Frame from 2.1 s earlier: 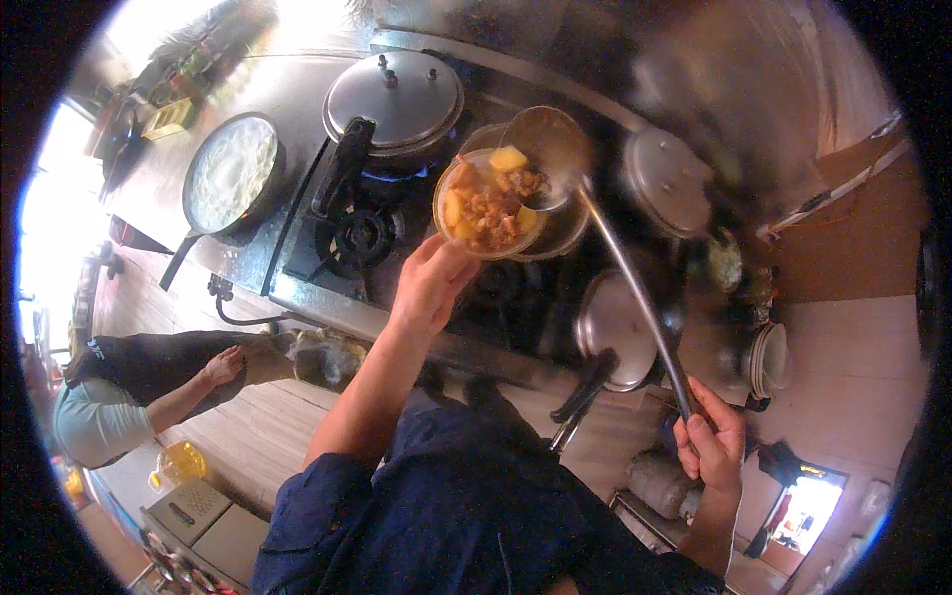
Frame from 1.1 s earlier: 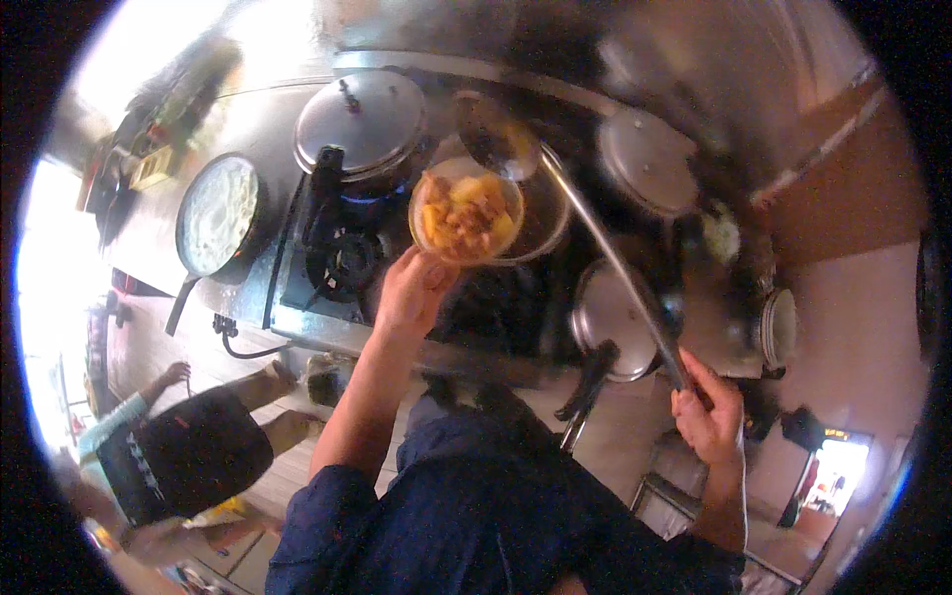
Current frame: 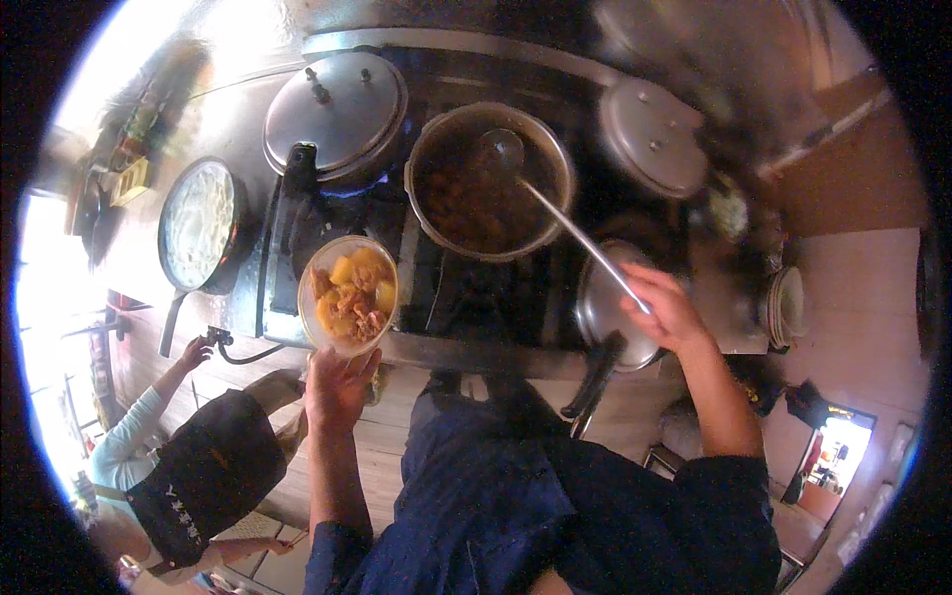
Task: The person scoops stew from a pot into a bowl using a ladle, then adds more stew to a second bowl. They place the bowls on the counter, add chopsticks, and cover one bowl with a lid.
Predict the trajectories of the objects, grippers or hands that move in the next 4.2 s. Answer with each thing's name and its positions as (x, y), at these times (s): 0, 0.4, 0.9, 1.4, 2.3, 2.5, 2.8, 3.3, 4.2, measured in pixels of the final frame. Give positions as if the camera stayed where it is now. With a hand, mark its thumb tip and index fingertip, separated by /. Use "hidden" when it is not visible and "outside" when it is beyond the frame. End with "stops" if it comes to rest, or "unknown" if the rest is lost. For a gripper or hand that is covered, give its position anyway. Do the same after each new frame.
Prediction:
small clear plastic bowl of stew: (350, 295) (373, 252) (432, 213) (414, 200) (372, 286) (369, 278) (370, 273) (374, 258) (444, 205)
long-handled metal ladle: (562, 219) (586, 225) (545, 253) (589, 222) (555, 240) (550, 234) (554, 232) (550, 245) (555, 243)
left hand: (326, 349)/(347, 330) (343, 303)/(355, 295) (405, 255)/(417, 248) (385, 255)/(398, 249) (351, 336)/(364, 329) (356, 334)/(363, 318) (337, 326)/(356, 309) (342, 311)/(360, 297) (408, 245)/(424, 239)
right hand: (632, 281)/(616, 268) (682, 321)/(661, 303) (687, 406)/(671, 366) (698, 399)/(687, 354) (618, 265)/(589, 269) (608, 265)/(580, 264) (614, 266)/(584, 263) (601, 298)/(582, 286) (676, 421)/(669, 366)

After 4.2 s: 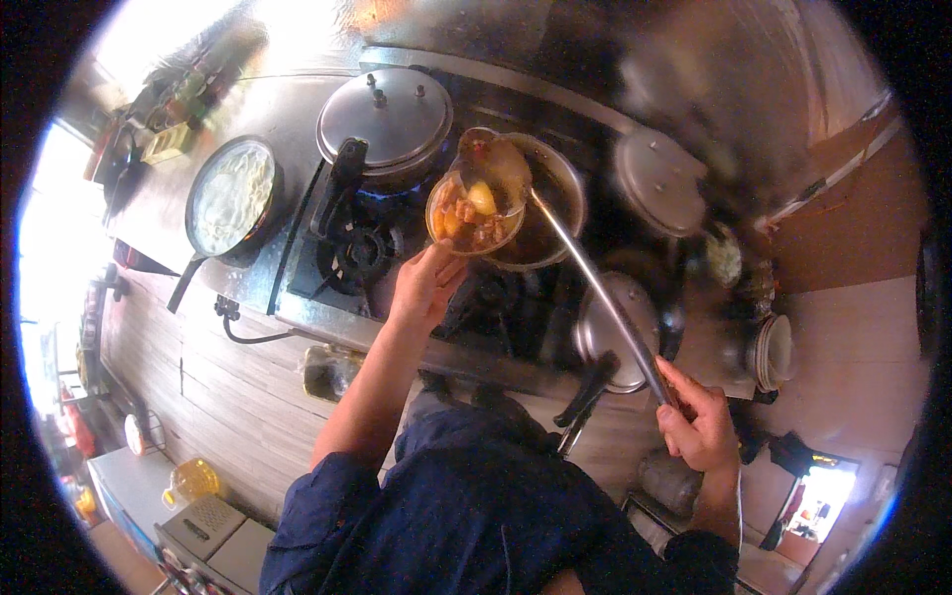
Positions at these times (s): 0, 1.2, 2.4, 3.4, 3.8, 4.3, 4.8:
small clear plastic bowl of stew: (473, 216) (513, 279) (671, 364) (702, 364) stops
long-handled metal ladle: (571, 245) (525, 239) (525, 239) (525, 239) (537, 244) (563, 259) (577, 242)
left hand: (440, 241)/(452, 241) (470, 310)/(479, 305) (641, 425)/(629, 415) (458, 335)/(441, 325) (463, 299)/(459, 303) (477, 282)/(468, 296) (481, 276)/(468, 288)
right hand: (666, 412)/(660, 363) (585, 331)/(571, 327) (679, 392)/(673, 394) (691, 397)/(682, 392) (551, 317)/(567, 279) (592, 287)/(576, 282) (609, 261)/(591, 264)

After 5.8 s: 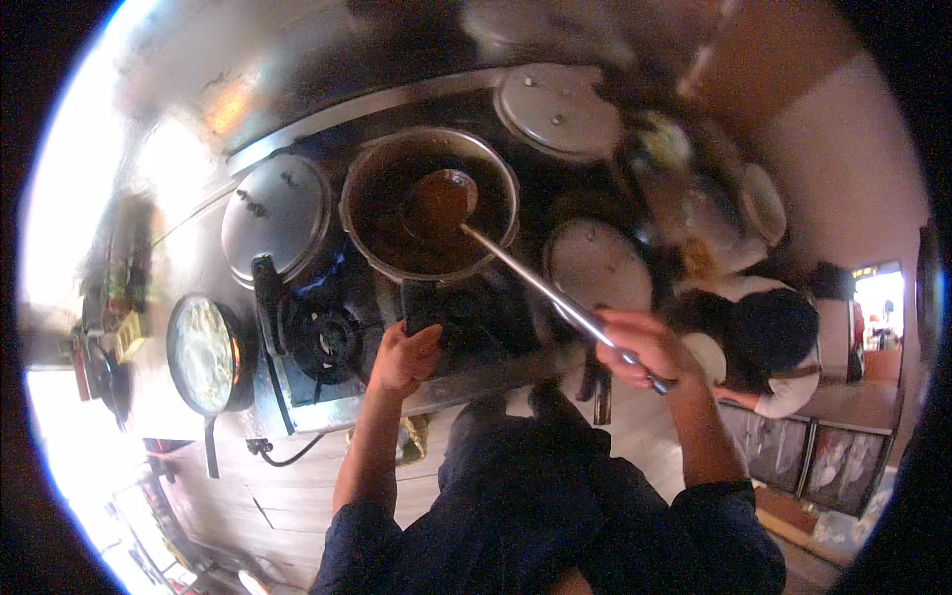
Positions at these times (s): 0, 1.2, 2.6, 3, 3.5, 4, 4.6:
long-handled metal ladle: (521, 268) (796, 322) (753, 316) (768, 251) (786, 245) (796, 235) (788, 238)
metal pressure cooker pot with black handle: (431, 205) (675, 209) (656, 211) (675, 228) (711, 218) (718, 192) (711, 184)
left hand: (415, 325)/(428, 331) (635, 318)/(627, 320) (605, 335)/(598, 337) (649, 362)/(643, 360) (684, 329)/(686, 338) (707, 303)/(704, 301) (714, 282)/(704, 280)
right hand: (609, 332)/(590, 332) (802, 390)/(792, 385) (719, 375)/(722, 360) (790, 353)/(780, 330) (804, 337)/(802, 310) (808, 323)/(808, 296) (796, 292)/(789, 271)

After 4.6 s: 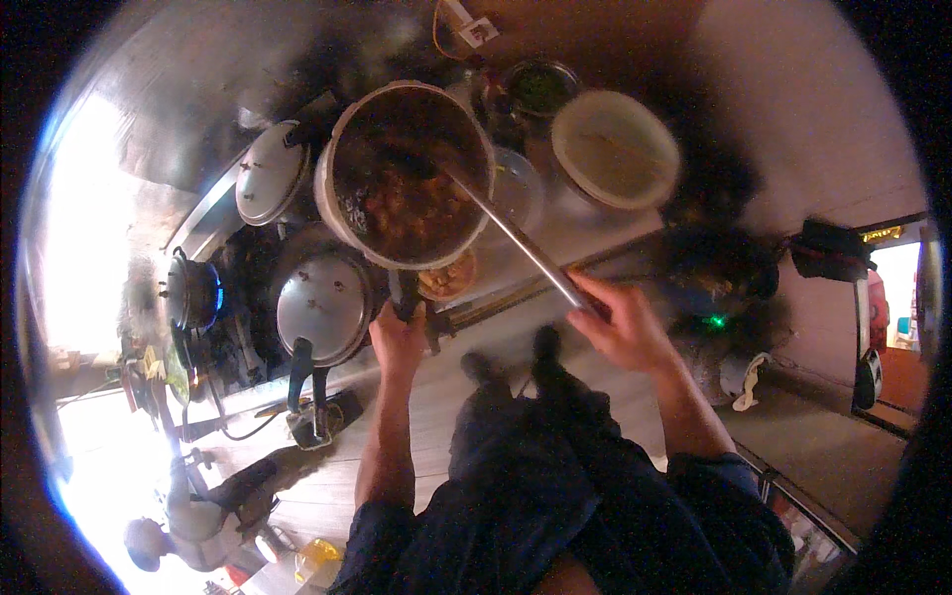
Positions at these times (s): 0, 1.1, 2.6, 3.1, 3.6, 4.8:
long-handled metal ladle: (503, 225) (578, 221) (518, 169) (521, 153) (563, 199) (587, 222)
metal pressure cooker pot with black handle: (406, 176) (450, 148) (418, 161) (441, 149) (461, 144) (425, 137)
left hand: (420, 306)/(408, 304) (401, 281)/(386, 275) (390, 299)/(374, 298) (397, 282)/(378, 284) (405, 272)/(385, 274) (394, 263)/(372, 268)
right hand: (573, 318)/(571, 276) (636, 316)/(635, 280) (607, 276)/(599, 238) (628, 220)/(595, 183) (640, 251)/(616, 213) (640, 307)/(634, 271)

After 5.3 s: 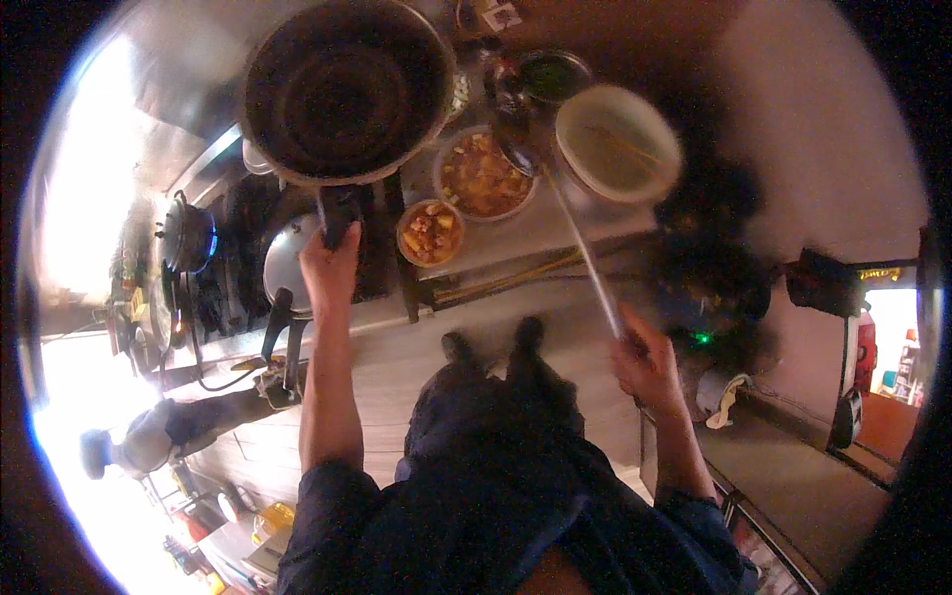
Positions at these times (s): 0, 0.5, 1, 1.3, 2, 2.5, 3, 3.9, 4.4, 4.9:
long-handled metal ladle: (573, 226) (525, 239) (452, 243) (441, 255) (327, 257) (327, 295) (323, 300) stops
metal pressure cooker pot with black handle: (347, 92) (166, 193) (209, 208) (224, 201) (231, 211) stops
pressure cooker lid with black handle: (299, 265) (299, 265) (299, 265) (299, 265) (302, 266) (205, 208) (218, 200) stops
left hand: (354, 226)/(346, 230) (200, 297)/(197, 291) (227, 269)/(225, 278) (241, 259)/(239, 268) (297, 341)/(300, 344) (233, 280)/(232, 292) (242, 239)/(247, 249) (240, 228)/(247, 241) (236, 303)/(233, 303) (184, 307)/(169, 299)
right hand: (615, 346)/(616, 315) (556, 310)/(557, 319) (494, 333)/(505, 316) (482, 352)/(499, 331) (371, 339)/(386, 314) (362, 343)/(367, 335) (355, 343)/(364, 341) (409, 377)/(419, 370) (468, 411)/(473, 411) (383, 437)/(395, 434)

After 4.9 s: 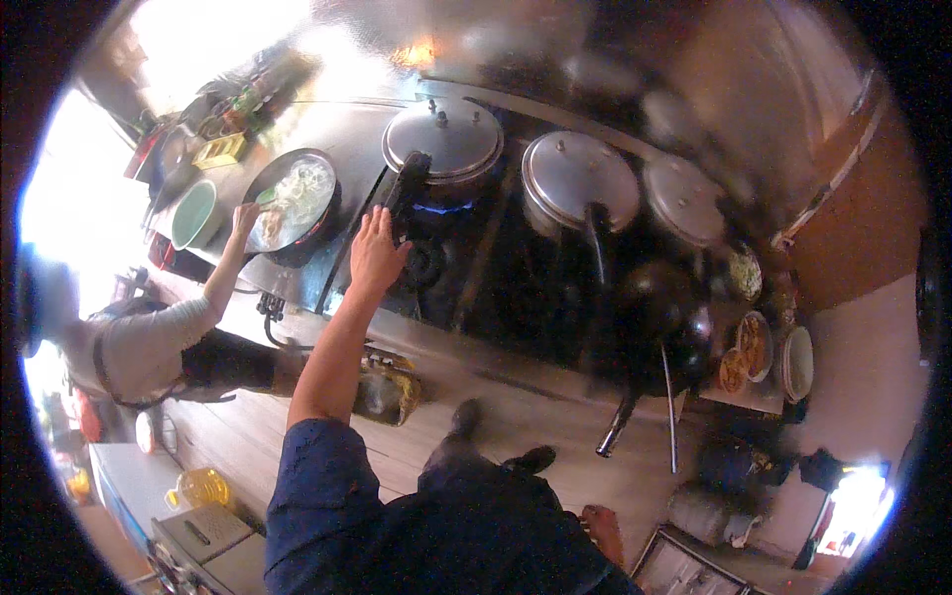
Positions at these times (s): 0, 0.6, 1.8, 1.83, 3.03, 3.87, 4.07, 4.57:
left hand: (404, 241)/(382, 208) (419, 378)/(416, 379) (387, 346)/(393, 345) (387, 346)/(393, 344) (375, 351)/(381, 352) (373, 345)/(379, 343) (375, 345)/(381, 343) (444, 468)/(441, 472)
right hand: (585, 512)/(585, 511) (451, 407)/(450, 405) (424, 353)/(421, 355) (424, 353)/(421, 355) (423, 356)/(417, 360) (420, 355)/(413, 362) (420, 357)/(413, 364) (451, 442)/(453, 449)

